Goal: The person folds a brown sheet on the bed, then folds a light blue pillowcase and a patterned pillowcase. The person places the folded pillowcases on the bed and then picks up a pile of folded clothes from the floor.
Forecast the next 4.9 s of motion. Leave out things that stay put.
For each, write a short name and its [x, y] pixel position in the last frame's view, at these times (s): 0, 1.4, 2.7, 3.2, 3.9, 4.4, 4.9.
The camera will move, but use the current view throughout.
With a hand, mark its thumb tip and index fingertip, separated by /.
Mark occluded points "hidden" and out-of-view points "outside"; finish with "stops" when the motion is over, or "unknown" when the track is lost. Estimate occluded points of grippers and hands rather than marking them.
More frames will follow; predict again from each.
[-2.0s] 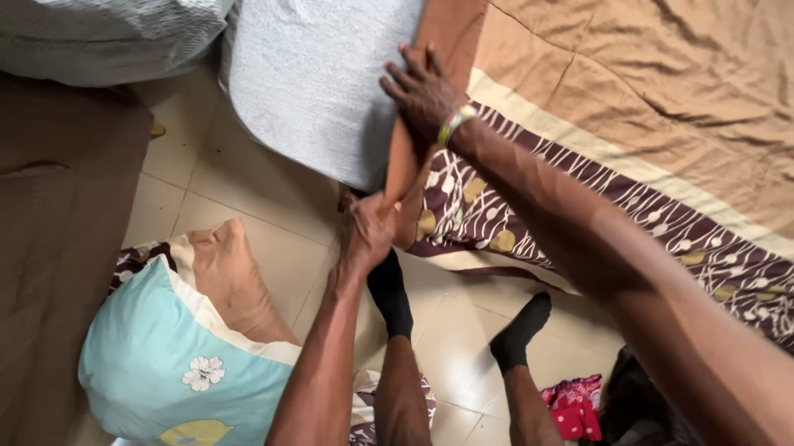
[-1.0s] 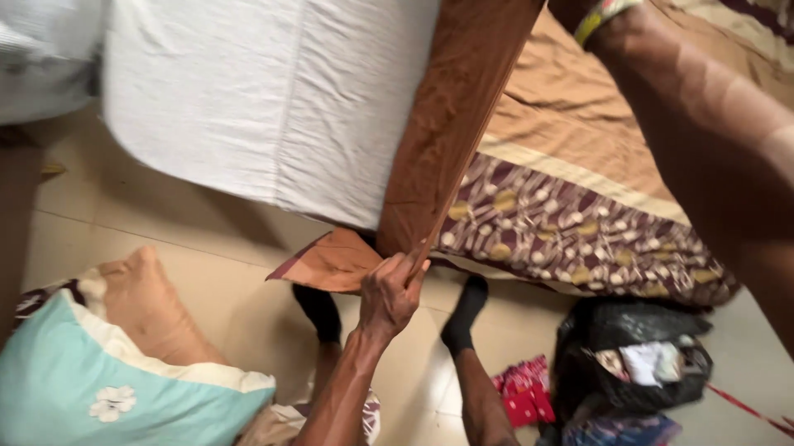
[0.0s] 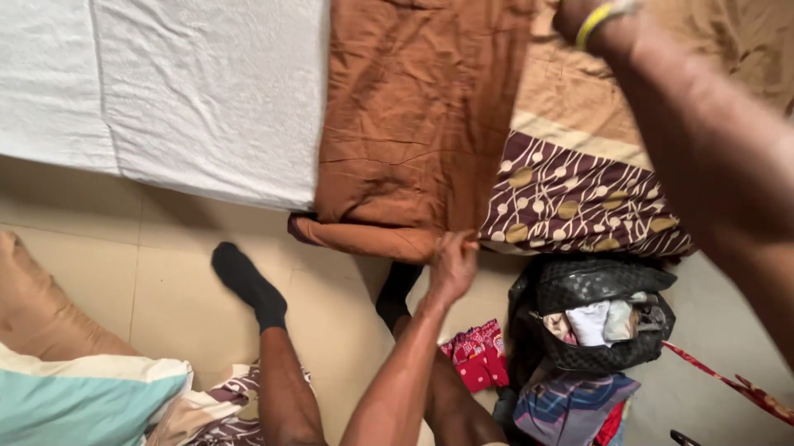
brown sheet with tan and purple patterned side: [447, 118] [435, 170] [433, 192] [428, 191] [460, 191] [465, 161] [480, 121]
left hand: [474, 245]/[470, 232] [334, 262]/[344, 253] [319, 269]/[328, 258] [360, 242]/[346, 232] [362, 212]/[356, 208] [377, 212]/[355, 193] [394, 174]/[381, 155]
right hand: [558, 13]/[565, 15] [488, 250]/[487, 242] [499, 243]/[480, 234] [468, 268]/[472, 255] [493, 294]/[504, 289] [493, 288]/[491, 286] [496, 248]/[494, 247]

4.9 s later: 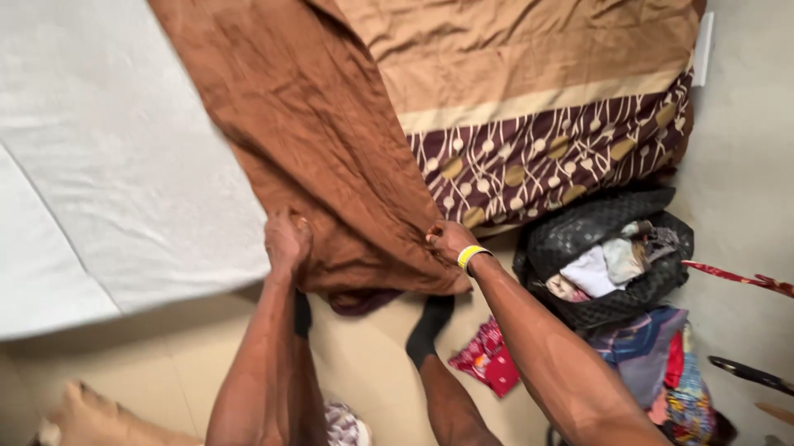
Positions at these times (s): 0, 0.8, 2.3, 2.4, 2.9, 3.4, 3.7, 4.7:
brown sheet with tan and purple patterned side: [354, 142] [307, 102] [274, 9] [275, 3] outside outside outside outside
left hand: [303, 222]/[288, 212] [232, 139]/[222, 138] [218, 36]/outside [213, 25]/outside [207, 28]/outside outside outside outside
right hand: [429, 239]/[434, 237] [361, 65]/[368, 81] [279, 46]/outside [278, 48]/outside [272, 52]/outside outside outside outside

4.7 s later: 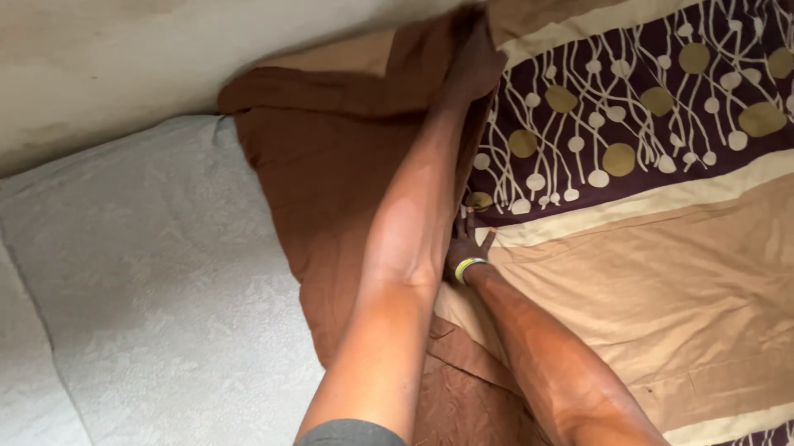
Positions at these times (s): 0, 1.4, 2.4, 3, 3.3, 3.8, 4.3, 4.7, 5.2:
brown sheet with tan and purple patterned side: [465, 248] [413, 249] [367, 346] [400, 358] [422, 378] [461, 386] [510, 389] [542, 445] outside
left hand: [500, 49]/[491, 21] [288, 154]/[273, 159] [225, 229]/[242, 224] [241, 296]/[254, 287] [293, 358]/[290, 347] [350, 397]/[335, 397] [401, 370]/[368, 375] [415, 444]/outside outside
right hand: [443, 256]/[444, 220] [446, 251]/[455, 218] [420, 395]/[441, 360] [530, 325]/[536, 338] [514, 437]/[535, 417] outside outside outside outside

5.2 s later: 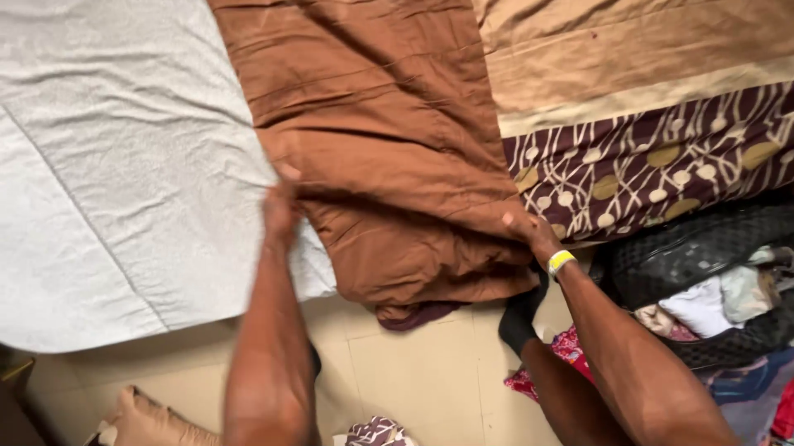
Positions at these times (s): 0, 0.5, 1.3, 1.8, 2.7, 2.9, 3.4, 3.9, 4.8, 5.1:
brown sheet with tan and purple patterned side: [409, 136] [419, 173] [412, 194] [408, 187] [393, 215] [405, 204] [420, 227] [407, 226] [405, 234] [401, 232]
left hand: [283, 177]/[292, 190] [324, 260]/[336, 265] [346, 313]/[345, 307] [361, 308]/[347, 287] [355, 350]/[353, 333] [347, 330]/[339, 321] [340, 325]/[338, 318] [356, 332]/[343, 314] [301, 282]/[305, 267] [287, 290]/[294, 269]
right hand: [515, 208]/[505, 217] [505, 265]/[511, 272] [529, 299]/[532, 294] [467, 307]/[464, 307] [381, 338]/[394, 331] [465, 282]/[477, 283] [535, 260]/[539, 276] [486, 297]/[489, 298] [416, 301]/[412, 304] [411, 309]/[404, 308]

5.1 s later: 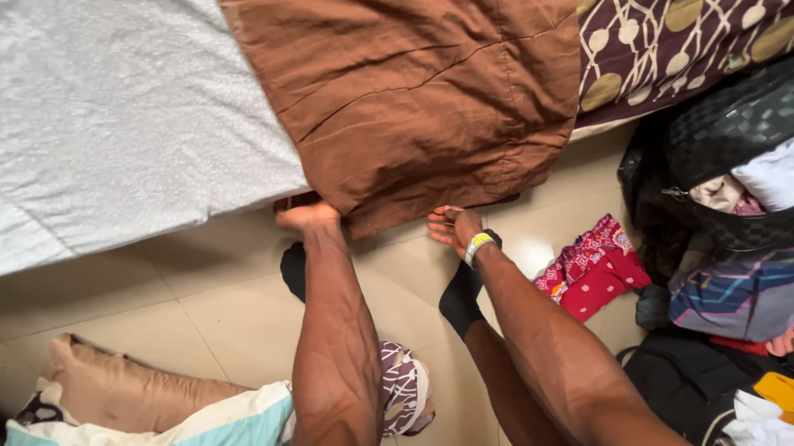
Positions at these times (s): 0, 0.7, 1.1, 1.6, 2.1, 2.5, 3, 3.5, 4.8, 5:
brown sheet with tan and purple patterned side: [434, 99] [431, 98] [415, 106] [415, 60] outside outside outside outside outside outside
left hand: [283, 193]/[288, 166] [285, 218]/[309, 189] [278, 217]/[300, 191] [289, 207]/[298, 198] [324, 101]/[283, 107] [295, 82]/[268, 86] outside outside outside outside
right hand: [449, 208]/[438, 210] [445, 167]/[427, 162] [445, 162]/[425, 158] [506, 150]/[500, 150] [562, 49]/[581, 54] outside outside outside outside unknown

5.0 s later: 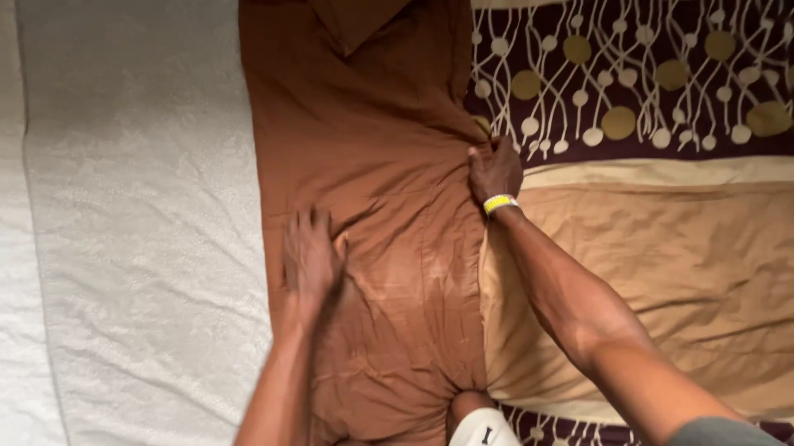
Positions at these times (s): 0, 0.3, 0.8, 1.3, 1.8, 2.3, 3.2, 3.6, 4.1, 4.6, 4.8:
brown sheet with tan and purple patterned side: [416, 217] [417, 193] [424, 171] [417, 151] [417, 142] [417, 140] [420, 143] [411, 133] [399, 117] [407, 134] [404, 120]
left hand: [345, 237]/[325, 212] [385, 199]/[336, 121] [392, 204]/[339, 128] [392, 205]/[339, 135] [390, 203]/[337, 136] [391, 204]/[338, 142] [343, 105]/[295, 33] [347, 111]/[307, 38] [338, 106]/[296, 34] [314, 7]/[300, 6] [296, 0]/outside
right hand: [471, 147]/[496, 140] [479, 116]/[501, 157] [488, 42]/[498, 46] [428, 55]/[417, 45] outside [427, 6]/outside [446, 4]/outside outside outside [388, 19]/[391, 19] [379, 1]/[382, 0]

